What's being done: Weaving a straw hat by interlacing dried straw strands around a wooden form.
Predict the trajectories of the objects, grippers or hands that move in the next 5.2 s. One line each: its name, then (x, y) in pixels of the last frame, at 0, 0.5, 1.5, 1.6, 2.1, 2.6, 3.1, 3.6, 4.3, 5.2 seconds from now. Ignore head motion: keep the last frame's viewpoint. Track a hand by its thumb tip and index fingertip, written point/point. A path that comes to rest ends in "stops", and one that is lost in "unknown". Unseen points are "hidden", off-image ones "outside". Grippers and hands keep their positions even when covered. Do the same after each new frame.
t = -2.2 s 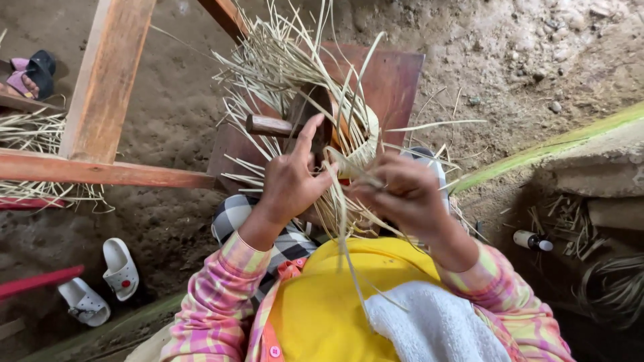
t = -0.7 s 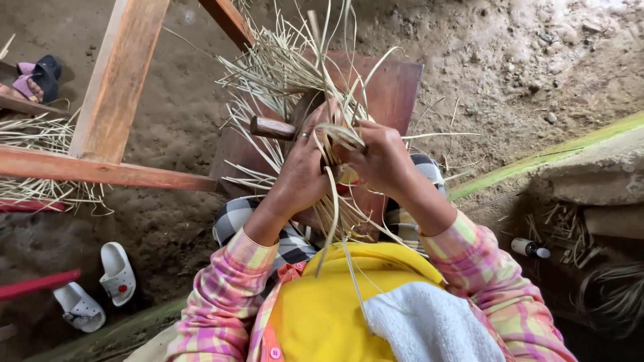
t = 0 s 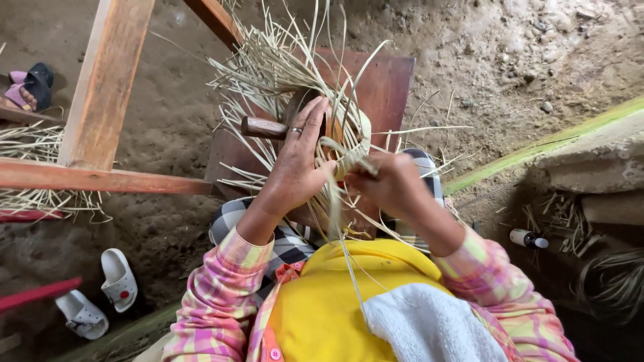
left hand: (333, 163)/(329, 98) (334, 163)/(328, 98) (334, 163)/(341, 112) (331, 164)/(333, 110) (336, 163)/(327, 103) (335, 162)/(328, 100) (330, 162)/(325, 100) (334, 165)/(318, 100) (337, 164)/(322, 95) (340, 157)/(330, 93)
right hand: (348, 180)/(357, 177) (338, 169)/(338, 178) (338, 139)/(343, 141) (342, 136)/(342, 136) (355, 188)/(376, 193) (345, 173)/(349, 176) (351, 174)/(351, 173) (345, 144)/(345, 134) (360, 163)/(360, 155) (351, 171)/(348, 168)

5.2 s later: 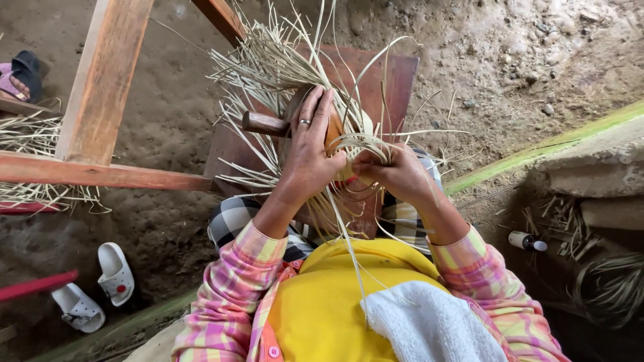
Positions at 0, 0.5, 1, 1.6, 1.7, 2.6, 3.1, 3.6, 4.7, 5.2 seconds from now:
left hand: (342, 156)/(334, 91) (344, 158)/(338, 90) (347, 155)/(352, 95) (346, 156)/(347, 96) (343, 156)/(352, 94) (352, 144)/(342, 94) (349, 146)/(353, 105) (352, 144)/(351, 96) (348, 147)/(350, 100) (345, 153)/(331, 69)
right hand: (353, 171)/(350, 168) (361, 129)/(364, 117) (354, 132)/(348, 117) (359, 164)/(363, 160) (349, 166)/(355, 169) (345, 134)/(351, 133) (552, 77)/(514, 108) (361, 151)/(363, 157) (363, 161)/(366, 146) (344, 132)/(351, 125)

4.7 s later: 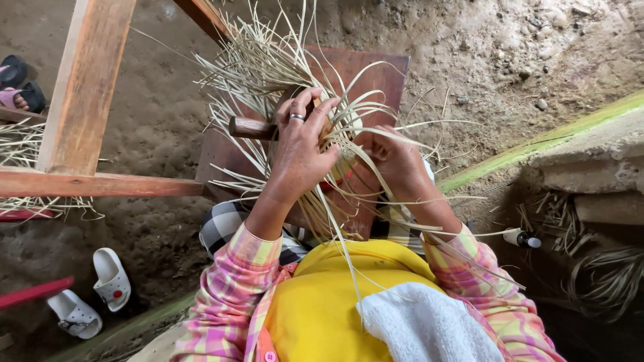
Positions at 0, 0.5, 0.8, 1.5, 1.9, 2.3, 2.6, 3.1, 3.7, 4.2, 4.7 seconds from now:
left hand: (336, 150)/(337, 102) (333, 155)/(316, 72) (330, 152)/(329, 69) (336, 147)/(323, 81) (335, 148)/(333, 97) (337, 139)/(308, 68) (334, 139)/(330, 61) (341, 141)/(331, 66) (338, 138)/(336, 66) (335, 137)/(344, 65) (351, 137)/(344, 59)
right hand: (353, 163)/(356, 148) (333, 133)/(339, 126) (338, 132)/(337, 127) (359, 154)/(366, 146) (347, 141)/(343, 140) (345, 126)/(344, 118) (333, 134)/(332, 123) (356, 149)/(358, 139) (347, 127)/(347, 130) (347, 123)/(342, 116) (367, 133)/(367, 133)

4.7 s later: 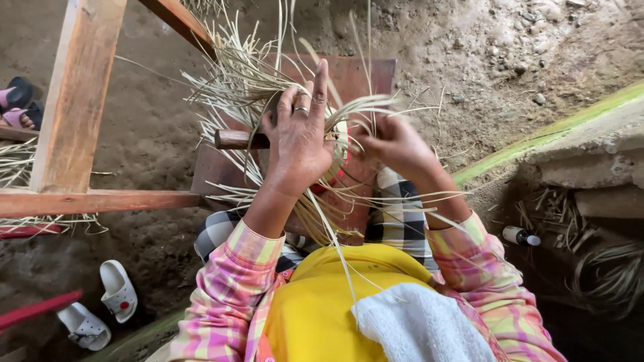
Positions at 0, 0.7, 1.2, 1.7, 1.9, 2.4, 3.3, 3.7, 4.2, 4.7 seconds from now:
partly woven straw hat with loose strands: (334, 141) (334, 138) (335, 140) (334, 140) (336, 138) (338, 144) (321, 136) stops
left hand: (337, 143)/(322, 67) (324, 144)/(328, 69) (328, 139)/(332, 78) (328, 140)/(329, 73) (328, 141)/(327, 72) (330, 132)/(345, 85) (352, 172)/(348, 144) (344, 181)/(334, 146) (344, 188)/(332, 150) (329, 170)/(329, 130)
right hand: (352, 139)/(352, 138) (339, 125)/(345, 135) (346, 137)/(357, 139) (333, 127)/(335, 130) (334, 121)/(334, 125) (401, 130)/(405, 115) (355, 134)/(349, 124) (327, 121)/(331, 112) (332, 114)/(337, 99) (331, 131)/(333, 133)

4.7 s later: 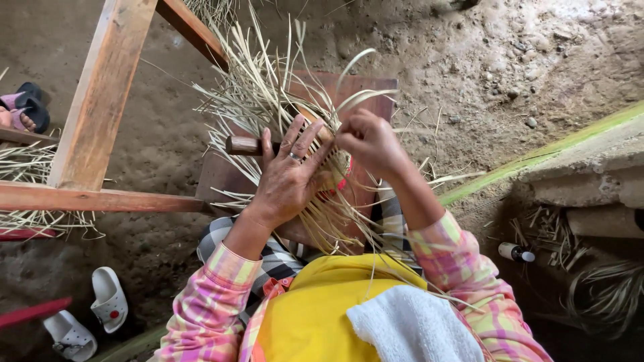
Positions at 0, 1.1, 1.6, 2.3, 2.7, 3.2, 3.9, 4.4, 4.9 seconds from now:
partly woven straw hat with loose strands: (330, 151) (314, 157) (312, 161) (311, 161) (322, 153) stops
left hand: (335, 180)/(336, 142) (308, 195)/(298, 175) (309, 182)/(300, 181) (302, 178)/(298, 187) (305, 182)/(293, 194) (307, 179)/(297, 190) (297, 191)/(290, 188) (302, 188)/(295, 192) (296, 190)/(291, 194)
right hand: (337, 143)/(339, 145) (316, 165)/(316, 157) (305, 175)/(298, 167) (292, 161)/(293, 158) (345, 141)/(357, 148) (339, 150)/(343, 159) (350, 148)/(352, 141) (345, 150)/(350, 135) (345, 147)/(350, 137)

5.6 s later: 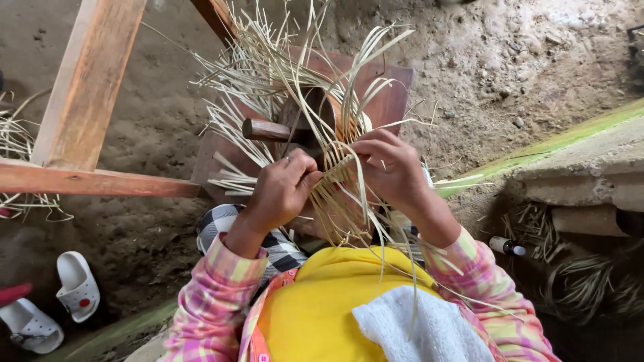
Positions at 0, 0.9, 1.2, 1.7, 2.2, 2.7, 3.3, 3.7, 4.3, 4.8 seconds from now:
partly woven straw hat with loose strands: (339, 146) (336, 150) (339, 149) (351, 144) (355, 148) (356, 144) (350, 142) stops
right hand: (347, 160)/(347, 150) (325, 157)/(323, 154) (321, 149)/(323, 146) (348, 189)/(352, 194) (349, 226)/(347, 231) (443, 162)/(441, 160) (363, 158)/(364, 163) (366, 135)/(371, 143) (357, 155)/(361, 163) (346, 175)/(359, 189)

